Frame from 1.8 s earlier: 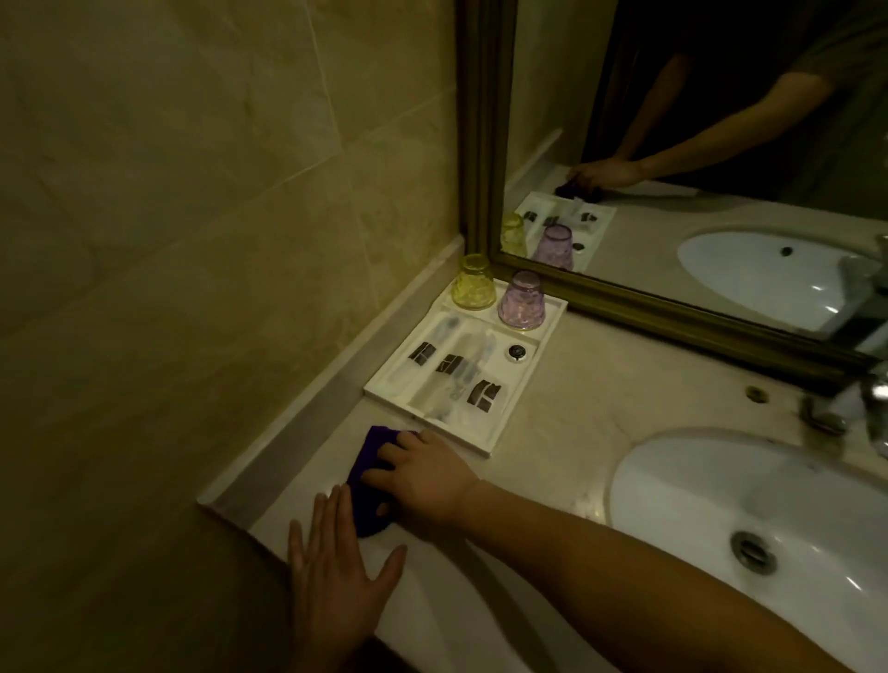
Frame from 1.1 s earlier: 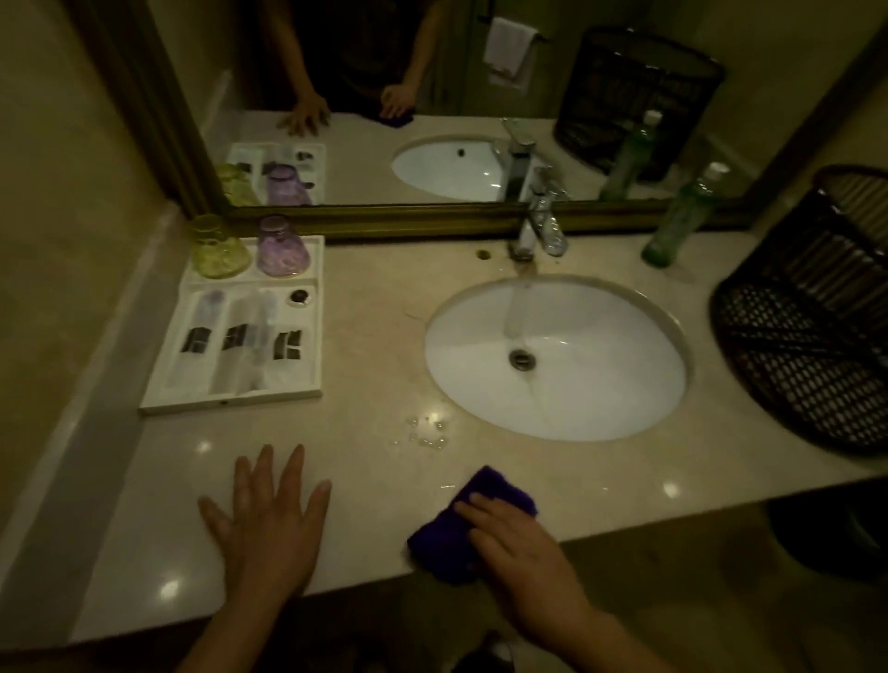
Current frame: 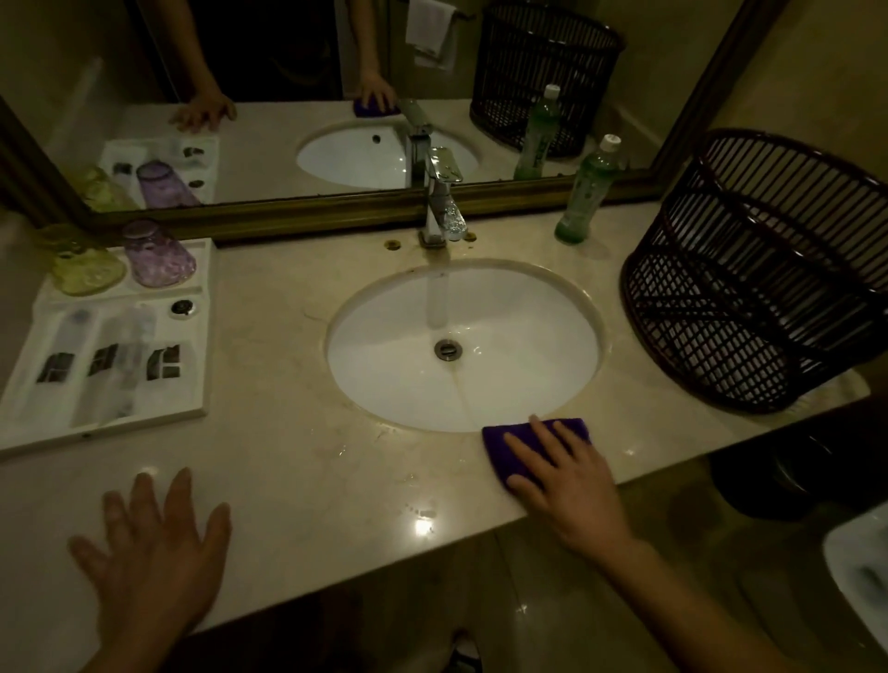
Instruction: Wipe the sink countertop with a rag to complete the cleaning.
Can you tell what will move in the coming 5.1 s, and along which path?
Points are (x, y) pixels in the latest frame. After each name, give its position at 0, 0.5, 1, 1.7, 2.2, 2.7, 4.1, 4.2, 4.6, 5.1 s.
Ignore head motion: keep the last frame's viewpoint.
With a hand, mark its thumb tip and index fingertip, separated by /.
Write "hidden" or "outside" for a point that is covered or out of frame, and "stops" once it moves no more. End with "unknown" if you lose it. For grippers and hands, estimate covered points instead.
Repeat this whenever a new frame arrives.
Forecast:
purple rag: (534, 451) (512, 454) (470, 458) (423, 508) (436, 499) (391, 481) (323, 452) (310, 412) (376, 457) (409, 475)
left hand: (218, 509)/(180, 482) (227, 508)/(181, 484) (227, 507)/(182, 480) (229, 507)/(184, 481) (224, 508)/(179, 481) (223, 504)/(179, 474) (223, 508)/(180, 478) (223, 505)/(180, 475) (223, 506)/(181, 480) (182, 517)/(174, 487)
right hand: (518, 471)/(514, 428) (491, 476)/(495, 440) (440, 483)/(446, 442) (388, 558)/(388, 508) (403, 553)/(404, 501) (372, 529)/(361, 484) (283, 505)/(295, 440) (269, 445)/(289, 390) (350, 508)/(350, 450) (386, 525)/(381, 484)

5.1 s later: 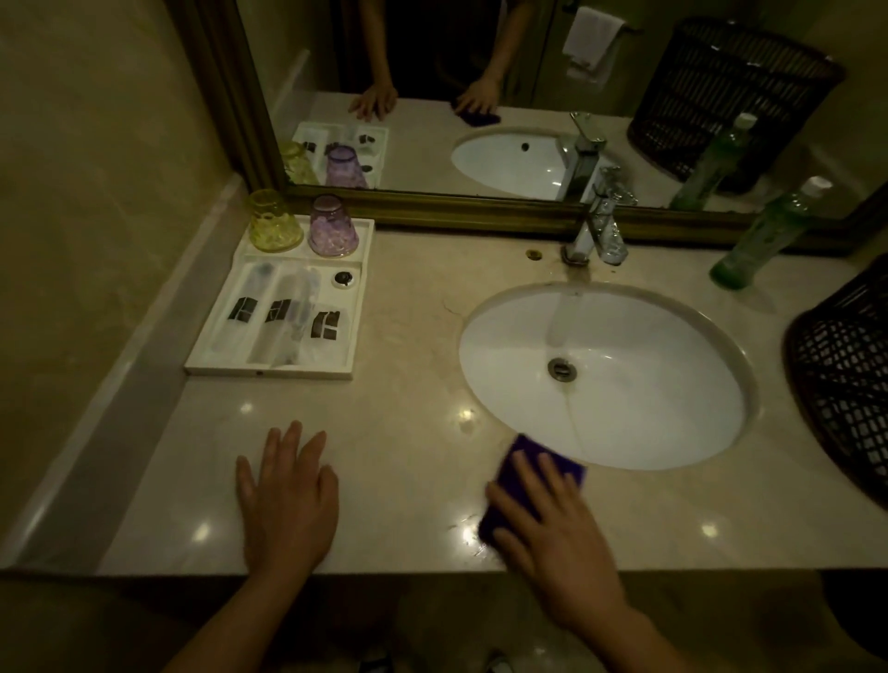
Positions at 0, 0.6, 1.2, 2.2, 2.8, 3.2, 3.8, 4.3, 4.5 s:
purple rag: (530, 490) (682, 515) (480, 475) (496, 520) (413, 526) (423, 435) (414, 328) (613, 463) (738, 419)
left hand: (325, 468)/(317, 437) (334, 468)/(314, 437) (325, 476)/(315, 439) (328, 479)/(316, 443) (327, 479)/(315, 443) (327, 480)/(317, 444) (373, 446)/(361, 411) (462, 369)/(449, 343) (483, 341)/(463, 314)
right hand: (501, 532)/(497, 489) (647, 523)/(650, 505) (430, 505)/(445, 466) (467, 531)/(495, 478) (396, 563)/(395, 504) (412, 471)/(410, 417) (405, 336)/(414, 305) (625, 461)/(609, 435) (739, 420)/(753, 404)

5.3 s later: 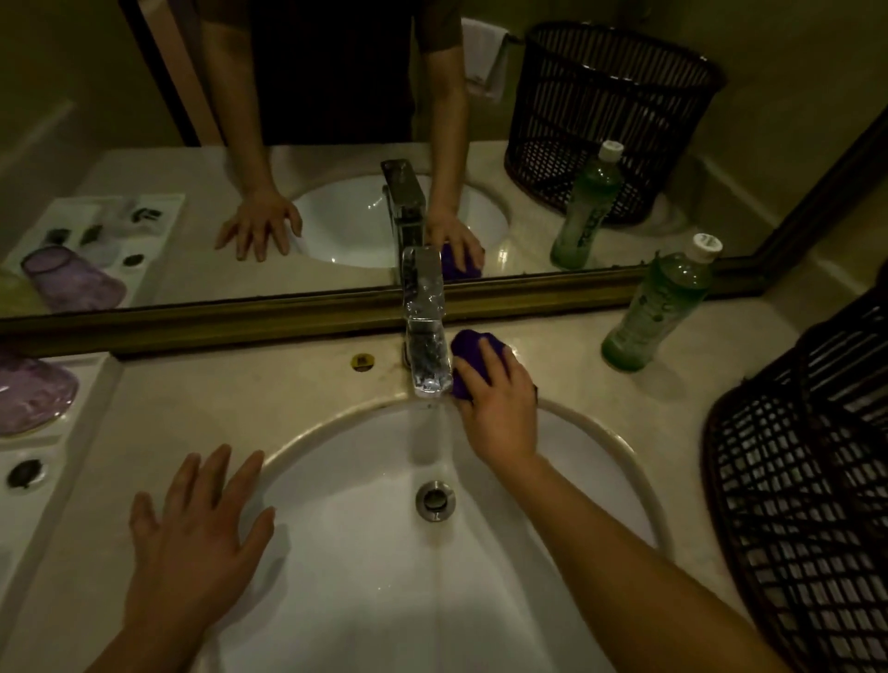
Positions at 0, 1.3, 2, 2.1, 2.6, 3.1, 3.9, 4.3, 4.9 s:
purple rag: (481, 364) (477, 376) (398, 395) (467, 389) (591, 406) (660, 585) outside outside outside
left hand: (267, 512)/(255, 461) (271, 516)/(263, 458) (265, 521)/(263, 463) (267, 519)/(263, 461) (264, 516)/(262, 463) (250, 602)/(262, 524) outside outside outside
right hand: (457, 397)/(465, 360) (478, 403)/(465, 361) (399, 420)/(395, 393) (458, 401)/(452, 380) (594, 434)/(586, 389) (675, 624)/(654, 553) outside outside outside

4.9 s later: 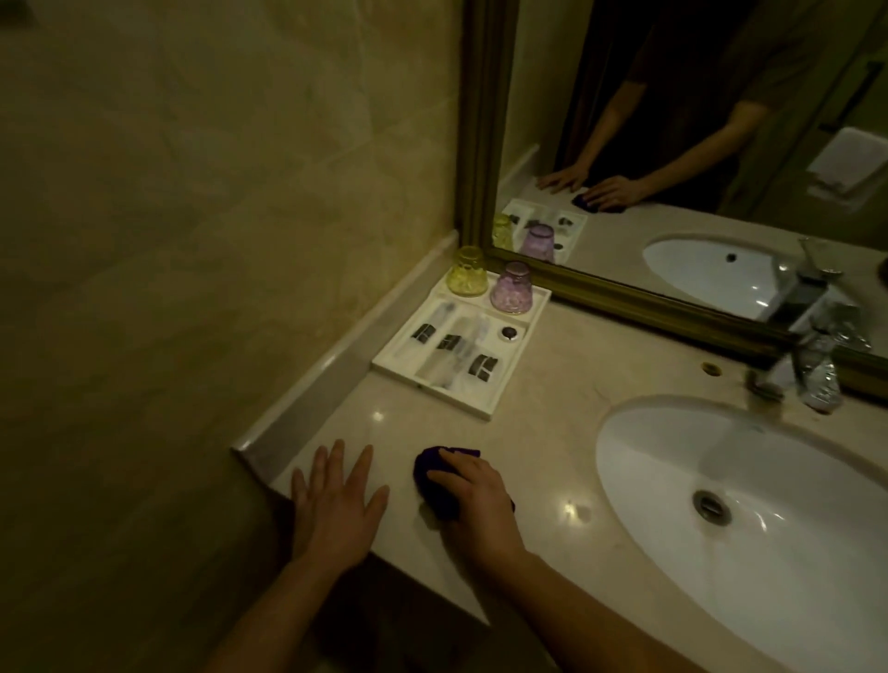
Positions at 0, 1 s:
purple rag: (447, 480) (378, 419)
left hand: (384, 484)/(365, 440) (378, 458)/(353, 435)
right hand: (438, 509)/(427, 468) (377, 451)/(367, 405)

